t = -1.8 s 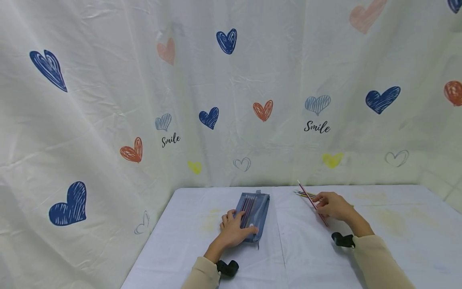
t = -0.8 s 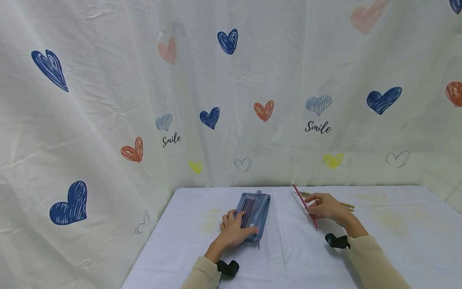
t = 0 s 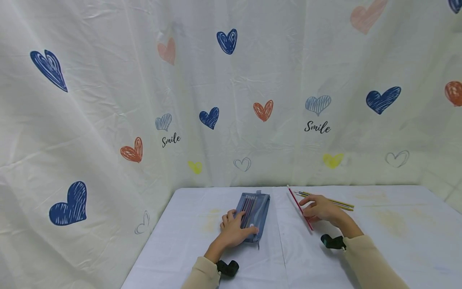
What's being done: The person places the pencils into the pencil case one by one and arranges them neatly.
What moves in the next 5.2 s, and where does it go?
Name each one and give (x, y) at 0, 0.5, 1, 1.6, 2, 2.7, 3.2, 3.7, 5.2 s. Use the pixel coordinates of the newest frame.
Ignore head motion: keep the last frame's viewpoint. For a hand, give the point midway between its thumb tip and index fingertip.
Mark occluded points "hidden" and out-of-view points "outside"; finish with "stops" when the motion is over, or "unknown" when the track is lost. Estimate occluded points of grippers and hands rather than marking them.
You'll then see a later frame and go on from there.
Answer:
red pencil: (300, 209) (293, 213) (288, 218) (279, 222) (273, 223) (267, 222) (264, 222) (261, 223) hidden
right hand: (308, 211) (301, 216) (294, 220) (285, 222) (278, 222) (271, 219) (269, 218) (266, 218) (303, 200)

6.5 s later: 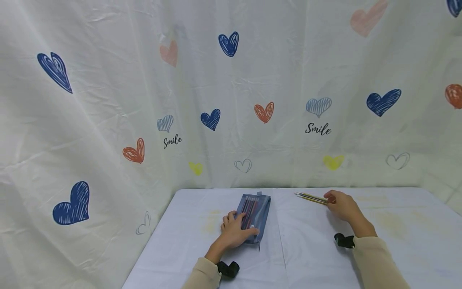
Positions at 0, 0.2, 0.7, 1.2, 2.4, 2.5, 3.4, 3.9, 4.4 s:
yellow pencil: (325, 204) (325, 205) (324, 206) (323, 209) (315, 205) (314, 205) (306, 209) (302, 212) (294, 217)
right hand: (335, 202) (335, 204) (334, 207) (334, 210) (321, 207) (321, 207) (313, 208) (308, 210) (301, 216)

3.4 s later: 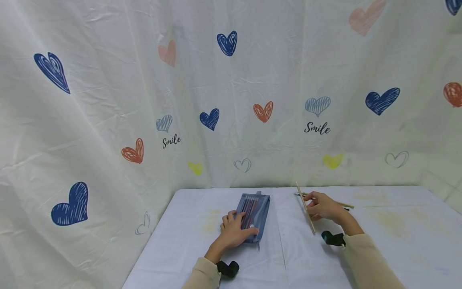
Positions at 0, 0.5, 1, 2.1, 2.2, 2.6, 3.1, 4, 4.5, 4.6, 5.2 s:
yellow pencil: (305, 208) (301, 211) (294, 217) (278, 221) (276, 221) (271, 224) (264, 224) hidden hidden hidden hidden
right hand: (312, 207) (307, 209) (301, 215) (284, 220) (282, 221) (276, 220) (270, 218) (269, 217) (282, 210) (288, 208) (308, 202)

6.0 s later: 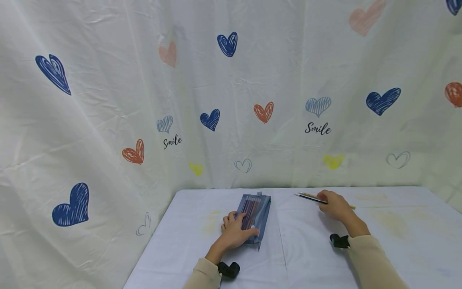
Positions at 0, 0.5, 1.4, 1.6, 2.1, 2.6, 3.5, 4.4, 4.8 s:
dark blue pencil: (323, 202) (323, 204) (321, 209) (321, 209) (321, 209) (319, 207) (308, 209) (296, 216) (289, 220)
right hand: (326, 203) (330, 206) (332, 211) (332, 210) (329, 209) (326, 208) (315, 208) (302, 216) (296, 220)

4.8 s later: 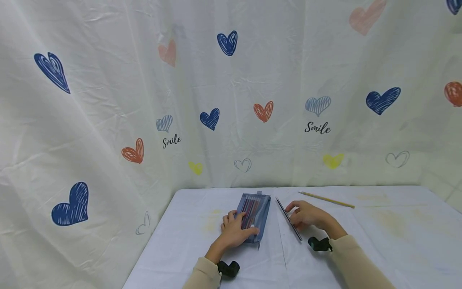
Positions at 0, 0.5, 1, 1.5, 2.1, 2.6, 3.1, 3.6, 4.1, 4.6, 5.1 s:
dark blue pencil: (289, 219) (282, 222) (275, 224) (268, 223) (262, 223) hidden hidden hidden hidden hidden hidden
right hand: (295, 219) (288, 221) (280, 221) (274, 219) (269, 217) (268, 217) (268, 216) (281, 209) (306, 200) (324, 195) (335, 198)

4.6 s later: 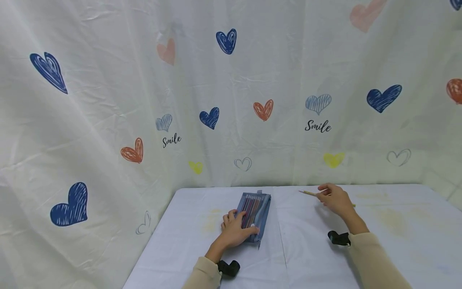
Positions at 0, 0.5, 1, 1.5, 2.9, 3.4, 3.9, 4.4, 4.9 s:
tan pencil: (327, 198) (327, 198) (327, 199) (325, 204) (319, 202) (314, 202) (311, 202) (306, 206) (294, 214)
right hand: (325, 194) (335, 197) (337, 200) (337, 204) (329, 203) (323, 202) (321, 203) (312, 206) (300, 215)

